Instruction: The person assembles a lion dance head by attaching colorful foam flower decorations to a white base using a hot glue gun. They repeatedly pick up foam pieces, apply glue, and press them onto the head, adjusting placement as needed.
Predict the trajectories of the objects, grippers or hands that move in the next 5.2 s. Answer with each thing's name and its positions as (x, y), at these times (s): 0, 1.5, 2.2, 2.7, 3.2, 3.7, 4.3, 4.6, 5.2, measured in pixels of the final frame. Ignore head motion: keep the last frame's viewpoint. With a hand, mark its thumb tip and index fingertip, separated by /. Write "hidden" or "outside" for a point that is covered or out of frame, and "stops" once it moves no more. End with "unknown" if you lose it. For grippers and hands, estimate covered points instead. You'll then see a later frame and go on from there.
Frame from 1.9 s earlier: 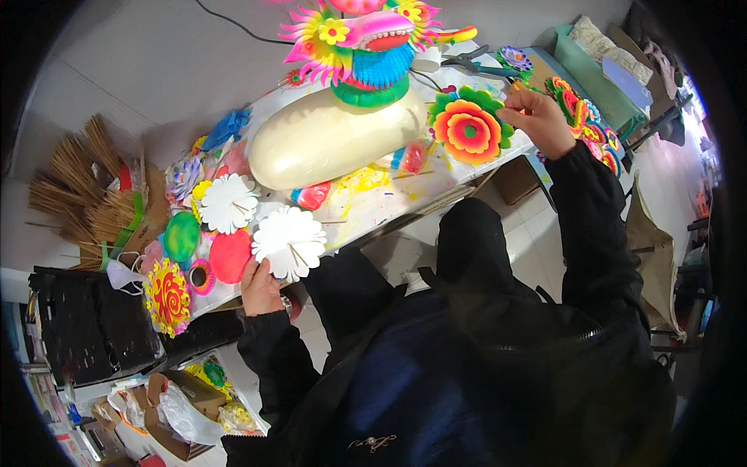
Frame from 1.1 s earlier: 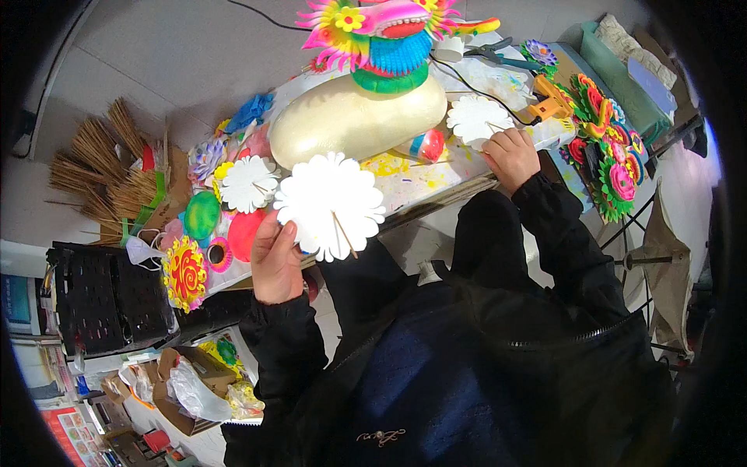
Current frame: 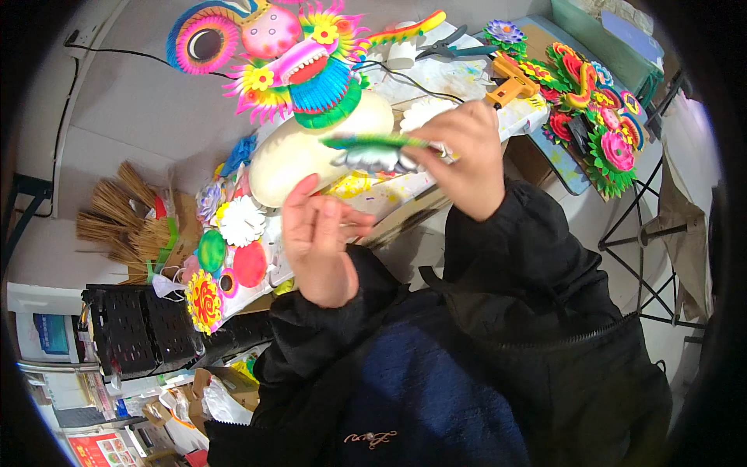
purple and white foam flower: (379, 152) (387, 119) (371, 119) (363, 108) (357, 116) (357, 129) (354, 128) (352, 132) (368, 127)
left hand: (331, 200)/(316, 178) (375, 155)/(364, 131) (367, 154)/(361, 136) (340, 110)/(339, 106) (335, 122)/(332, 117) (344, 138)/(345, 132) (340, 143)/(332, 140) (340, 149)/(333, 146) (338, 150)/(329, 143)
right hand: (421, 150)/(414, 132) (384, 168)/(377, 87) (363, 131)/(352, 83) (342, 75)/(344, 59) (336, 88)/(339, 66) (340, 108)/(346, 89) (346, 139)/(344, 105) (345, 144)/(341, 112) (430, 127)/(435, 100)

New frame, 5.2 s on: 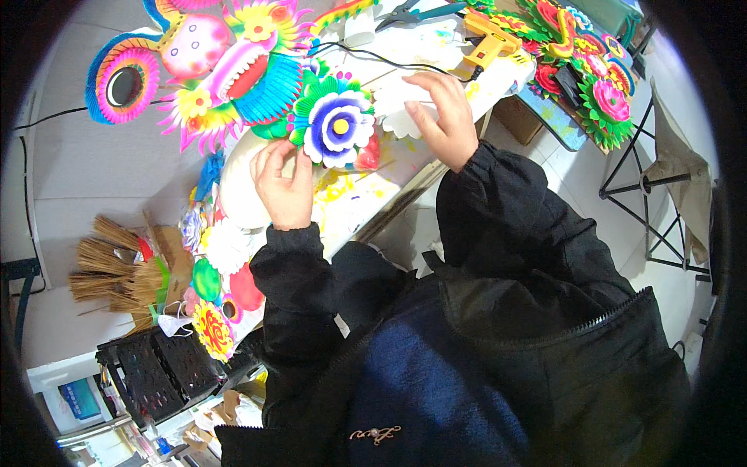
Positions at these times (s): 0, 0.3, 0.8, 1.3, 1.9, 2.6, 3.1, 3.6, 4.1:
purple and white foam flower: (335, 121) (332, 123) (330, 125) (324, 139) (330, 130) (335, 124) stops
orange and yellow foam flower: (399, 107) hidden hidden hidden hidden (400, 106) (449, 144) (321, 194) (332, 247)
left hand: (307, 153)/(296, 147) (305, 156)/(295, 150) (307, 158)/(297, 149) (320, 148)/(309, 139) (317, 143)/(307, 133) (300, 207)/(285, 192) (377, 221)/(363, 199) (282, 243)/(279, 224) (319, 283)/(304, 262)
right hand: (406, 108)/(406, 76) (347, 135)/(345, 69) (341, 142)/(336, 73) (319, 126)/(304, 94) (338, 97)/(330, 61) (440, 134)/(432, 124) (492, 135)/(492, 125) (366, 176)/(358, 171) (322, 305)/(285, 270)

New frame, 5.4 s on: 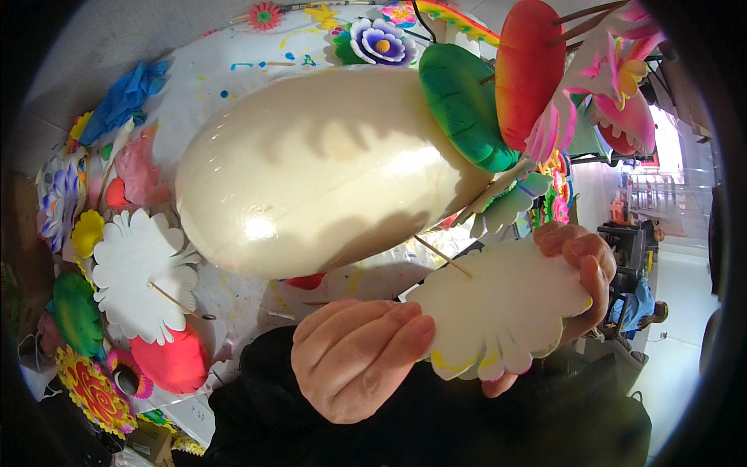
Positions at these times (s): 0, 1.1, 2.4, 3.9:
orange and yellow foam flower: (500, 306) (525, 227) (457, 262) (490, 248)
colorful lion head on white base: (397, 146) (397, 146) (397, 146) (355, 69)
left hand: (420, 336)/(428, 311) (313, 298)/(290, 243) (337, 220)/(320, 172) (142, 151)/(172, 126)
right hand: (466, 353)/(586, 268) (414, 347)/(438, 320) (373, 251)/(417, 198) (495, 132)/(434, 119)

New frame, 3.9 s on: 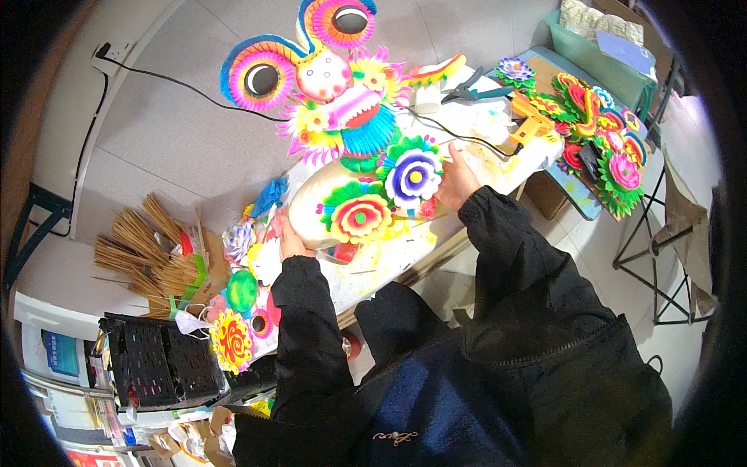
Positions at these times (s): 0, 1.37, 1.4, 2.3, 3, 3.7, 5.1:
blue and white foam flower: (267, 262) (267, 262) (267, 262) (419, 319) (517, 255) (340, 299) (309, 259)
left hand: (279, 216)/(294, 206) (292, 296)/(264, 294) (289, 291)/(262, 289) (382, 297)/(396, 284) (387, 272)/(383, 261) (370, 316)/(341, 296) (359, 297)/(319, 278)
right hand: (451, 140)/(421, 156) (417, 282)/(409, 275) (412, 292)/(404, 286) (431, 337)/(414, 229) (537, 253)/(500, 205) (370, 328)/(346, 290) (305, 286)/(290, 262)

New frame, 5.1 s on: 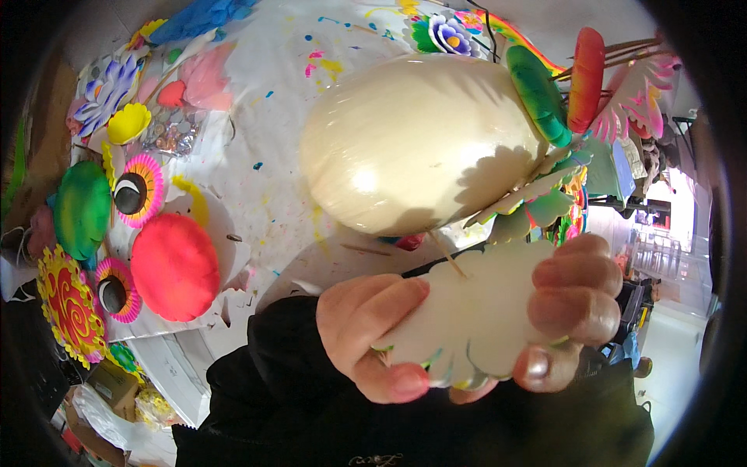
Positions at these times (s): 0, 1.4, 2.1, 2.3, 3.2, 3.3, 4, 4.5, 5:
orange and yellow foam flower: (523, 208) (523, 208) (523, 208) (523, 208) (523, 208) (523, 208) (492, 183) (513, 191) (512, 186)
blue and white foam flower: (479, 315) (424, 174) (417, 205) (396, 229) (399, 198) (399, 203) (398, 195) (406, 206) (438, 246)
left hand: (434, 341)/(432, 335) (279, 214)/(277, 151) (323, 167)/(339, 126) (352, 170)/(361, 117) (331, 172)/(336, 115) (339, 182)/(336, 108) (424, 215)/(453, 151) (429, 225)/(471, 158) (469, 226)/(529, 181)
right hand: (441, 382)/(512, 364) (385, 259)/(409, 212) (576, 277)/(627, 244) (391, 237)/(444, 169) (524, 224)/(584, 187) (564, 206)/(615, 194) (461, 215)/(515, 185) (466, 248)/(546, 222) (556, 164)/(556, 146)

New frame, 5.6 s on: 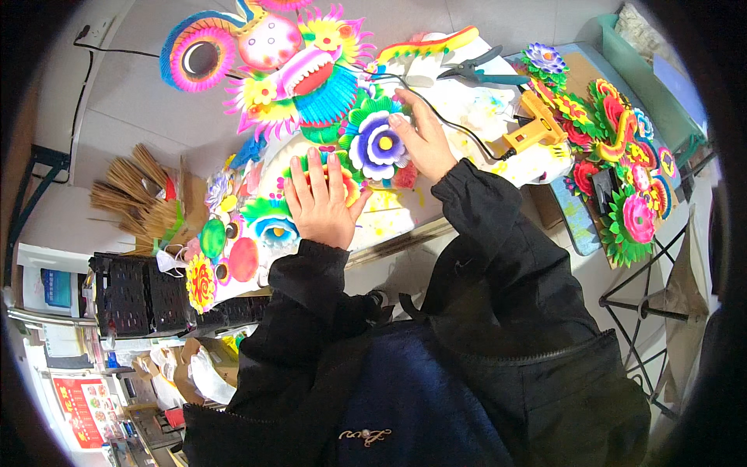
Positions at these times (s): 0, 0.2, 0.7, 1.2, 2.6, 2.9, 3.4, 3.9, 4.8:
purple and white foam flower: (379, 140) (378, 142) (373, 162) stops
orange and yellow foam flower: (327, 177) (328, 176) (326, 179) (309, 199) stops
left hand: (368, 190)/(329, 156) (370, 188)/(330, 154) (378, 193)/(334, 152) (234, 242)/(240, 225) (233, 209)/(256, 188) (233, 210)/(259, 190) (246, 263)/(271, 258) (342, 330)/(340, 313) (312, 296)/(307, 283)
right hand: (390, 120)/(398, 93) (386, 123)/(401, 94) (415, 111)/(430, 84) (463, 122)/(445, 126) (449, 147)/(414, 150) (445, 140)/(411, 147) (476, 221)/(471, 225) (455, 299)/(457, 293) (465, 290)/(465, 276)

